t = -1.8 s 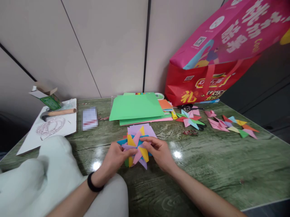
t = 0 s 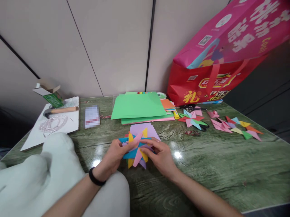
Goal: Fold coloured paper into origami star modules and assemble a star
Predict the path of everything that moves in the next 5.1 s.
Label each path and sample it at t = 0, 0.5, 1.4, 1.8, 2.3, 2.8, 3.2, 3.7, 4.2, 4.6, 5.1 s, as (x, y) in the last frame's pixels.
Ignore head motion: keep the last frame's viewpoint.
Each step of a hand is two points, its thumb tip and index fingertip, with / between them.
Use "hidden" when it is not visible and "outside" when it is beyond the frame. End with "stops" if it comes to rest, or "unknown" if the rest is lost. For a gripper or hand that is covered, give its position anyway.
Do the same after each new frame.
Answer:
multicoloured origami star: (138, 147) (138, 147) (138, 148) (139, 147) (139, 147) (139, 147) (143, 157) (144, 166) (144, 152) (142, 149) (139, 146)
left hand: (138, 144)/(137, 145) (140, 147)/(141, 146) (139, 143)/(140, 148) (141, 148)/(142, 147) (140, 146)/(139, 152) (142, 151)/(140, 150) (138, 162)/(144, 154) (129, 170)/(145, 160) (140, 156)/(144, 150) (146, 155)/(144, 156) (143, 150)/(142, 147)
right hand: (142, 148)/(139, 142) (142, 147)/(141, 143) (142, 149)/(140, 140) (143, 148)/(141, 139) (142, 149)/(142, 141) (142, 149)/(142, 143) (151, 155)/(158, 158) (159, 162)/(154, 165) (146, 153)/(143, 153) (143, 152)/(142, 146) (145, 147)/(153, 135)

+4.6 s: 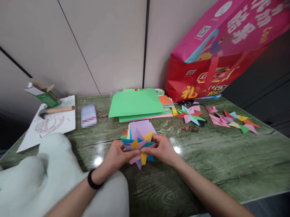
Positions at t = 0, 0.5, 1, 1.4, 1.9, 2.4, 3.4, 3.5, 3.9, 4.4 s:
left hand: (143, 153)/(141, 154) (140, 148)/(140, 144) (137, 150)/(140, 148) (137, 149)/(140, 147) (133, 148)/(139, 144) (135, 149)/(140, 145) (138, 150)/(141, 146) (138, 149)/(141, 146) (138, 149)/(141, 145) (137, 148)/(140, 147)
right hand: (140, 150)/(140, 143) (143, 145)/(150, 133) (145, 146)/(146, 145) (144, 147)/(144, 150) (144, 148)/(144, 151) (143, 147)/(144, 147) (144, 146)/(144, 148) (143, 147)/(143, 147) (146, 143)/(141, 146) (143, 144)/(141, 145)

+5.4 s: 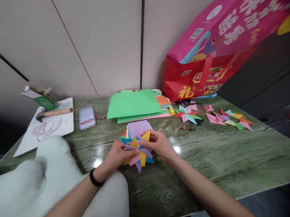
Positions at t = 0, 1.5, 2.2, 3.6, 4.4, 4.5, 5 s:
multicoloured origami star: (138, 149) (133, 145) (142, 150) (136, 146) stops
left hand: (141, 153)/(139, 153) (136, 145)/(136, 143) (136, 154)/(142, 150) (138, 150)/(137, 143) (137, 149)/(138, 147) stops
right hand: (139, 143)/(142, 136) (135, 147)/(136, 140) (144, 151)/(142, 144) (140, 150)/(141, 132) (142, 138)/(144, 133) (142, 137)/(144, 133) (140, 138)/(143, 139)

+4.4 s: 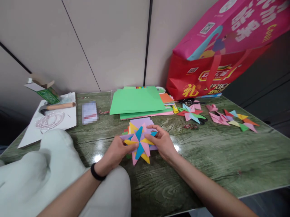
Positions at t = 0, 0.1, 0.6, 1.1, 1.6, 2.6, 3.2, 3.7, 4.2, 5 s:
left hand: (141, 145)/(141, 143) (140, 145)/(140, 143) (140, 145)/(139, 143) (141, 144)/(140, 142) (141, 143)/(138, 150) (137, 144)/(135, 152) (139, 143)/(137, 153) (140, 146)/(135, 156) (140, 146)/(139, 154) (139, 144)/(140, 152)
right hand: (145, 135)/(147, 130) (145, 134)/(147, 130) (143, 135)/(146, 136) (142, 137)/(147, 138) (145, 137)/(146, 129) (143, 145)/(140, 144) (143, 142)/(141, 140) (143, 141)/(143, 140) (143, 146)/(145, 144) (143, 143)/(142, 140)

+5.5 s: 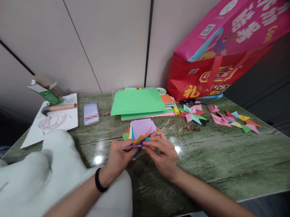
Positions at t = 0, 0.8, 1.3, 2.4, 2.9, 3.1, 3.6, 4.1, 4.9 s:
multicoloured origami star: (138, 144) (138, 143) (138, 143) (140, 145) (141, 147) (142, 149) (142, 148) (142, 147) (139, 146)
left hand: (141, 146)/(144, 144) (140, 146)/(144, 145) (140, 145)/(143, 145) (144, 145)/(137, 158) (145, 146)/(139, 158) (145, 147)/(142, 154) (142, 141)/(142, 148) (140, 137)/(140, 150) (138, 138)/(136, 145)
right hand: (144, 145)/(143, 144) (145, 143)/(142, 144) (145, 144)/(143, 145) (144, 142)/(144, 141) (144, 141)/(144, 142) (144, 139)/(146, 141) (144, 139)/(145, 138) (144, 140)/(145, 138) (142, 150)/(138, 140)

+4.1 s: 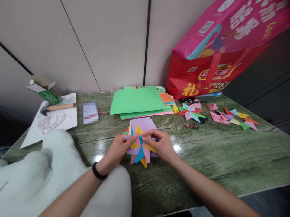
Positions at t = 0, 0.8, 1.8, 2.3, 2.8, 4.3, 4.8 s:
multicoloured origami star: (140, 146) (138, 145) (138, 145) (140, 149) (141, 151) (129, 129) (130, 131)
left hand: (139, 136)/(139, 148) (137, 136)/(135, 143) (141, 142)/(139, 145) (143, 146)/(137, 154) (144, 147)/(137, 153) (130, 132)/(129, 129) (131, 135)/(130, 128)
right hand: (143, 138)/(143, 137) (140, 149)/(137, 139) (140, 143)/(141, 141) (140, 142)/(143, 133) (139, 146)/(143, 146) unknown

